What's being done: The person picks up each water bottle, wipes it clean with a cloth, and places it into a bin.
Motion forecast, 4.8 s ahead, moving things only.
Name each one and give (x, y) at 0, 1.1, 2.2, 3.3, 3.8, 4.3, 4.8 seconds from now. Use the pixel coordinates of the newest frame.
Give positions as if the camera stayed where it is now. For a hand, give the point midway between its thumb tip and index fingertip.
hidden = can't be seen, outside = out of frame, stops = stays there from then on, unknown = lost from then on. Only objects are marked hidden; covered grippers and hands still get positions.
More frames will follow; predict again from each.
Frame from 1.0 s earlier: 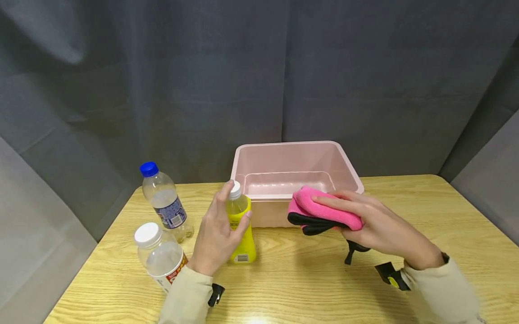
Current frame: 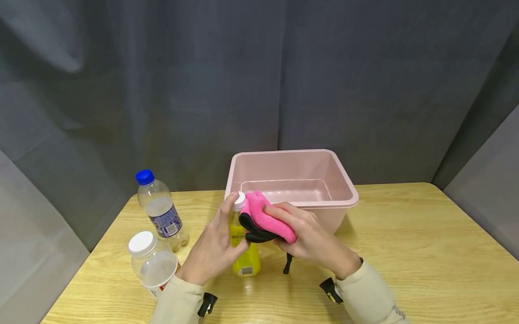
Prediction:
pink cloth with black trim: (265, 221) (271, 270) (276, 212) (270, 255) (273, 259) (279, 204) (270, 220)
right hand: (278, 223) (291, 267) (286, 210) (289, 256) (287, 249) (290, 208) (286, 225)

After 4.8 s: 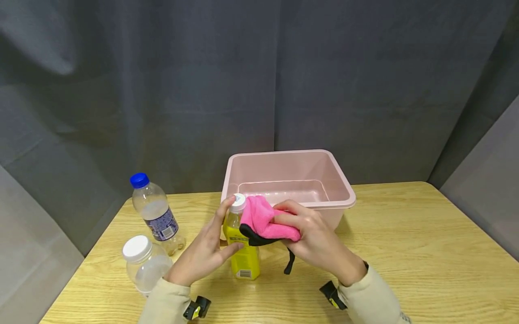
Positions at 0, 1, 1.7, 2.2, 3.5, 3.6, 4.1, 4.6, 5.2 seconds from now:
pink cloth with black trim: (267, 222) (271, 263) (270, 213) (268, 219) (274, 242) (275, 230) (269, 219) (272, 248) (273, 268)
right hand: (283, 226) (288, 254) (283, 212) (284, 222) (285, 232) (286, 223) (283, 220) (288, 248) (290, 262)

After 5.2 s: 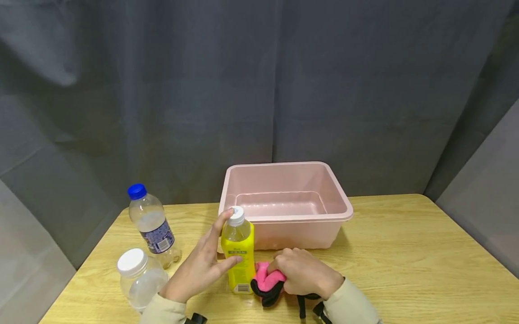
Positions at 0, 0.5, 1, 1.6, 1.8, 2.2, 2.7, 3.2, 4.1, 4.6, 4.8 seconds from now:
pink cloth with black trim: (270, 283) (273, 238) (268, 229) (269, 236) (268, 258) (269, 283) (268, 275) (272, 232) (281, 218) (279, 216) (262, 230)
right hand: (287, 276) (283, 232) (277, 230) (283, 243) (284, 260) (285, 281) (286, 269) (283, 226) (292, 215) (290, 217) (277, 230)

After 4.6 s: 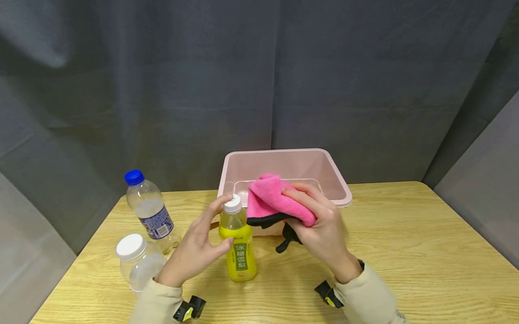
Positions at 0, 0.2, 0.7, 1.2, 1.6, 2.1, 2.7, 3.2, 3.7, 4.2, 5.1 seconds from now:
pink cloth with black trim: (278, 202) (261, 216) (263, 223) (264, 270) (264, 267) (271, 207) (263, 223) (265, 268) (265, 268) (270, 221) (263, 252)
right hand: (289, 203) (276, 216) (279, 228) (282, 267) (283, 260) (284, 211) (280, 229) (281, 266) (284, 263) (283, 214) (282, 253)

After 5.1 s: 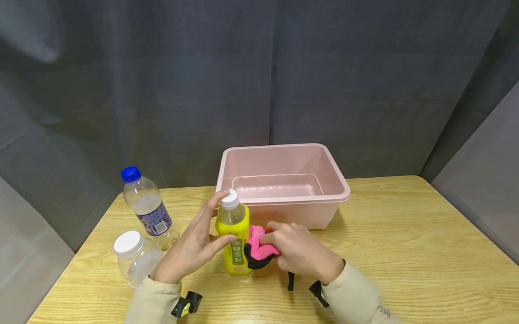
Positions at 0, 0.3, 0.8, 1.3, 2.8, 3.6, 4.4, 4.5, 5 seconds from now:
pink cloth with black trim: (262, 248) (263, 265) (265, 243) (258, 217) (262, 260) (257, 216) (263, 264) (262, 263) (263, 256)
right hand: (280, 248) (280, 265) (277, 232) (275, 218) (280, 254) (273, 221) (280, 263) (280, 263) (281, 248)

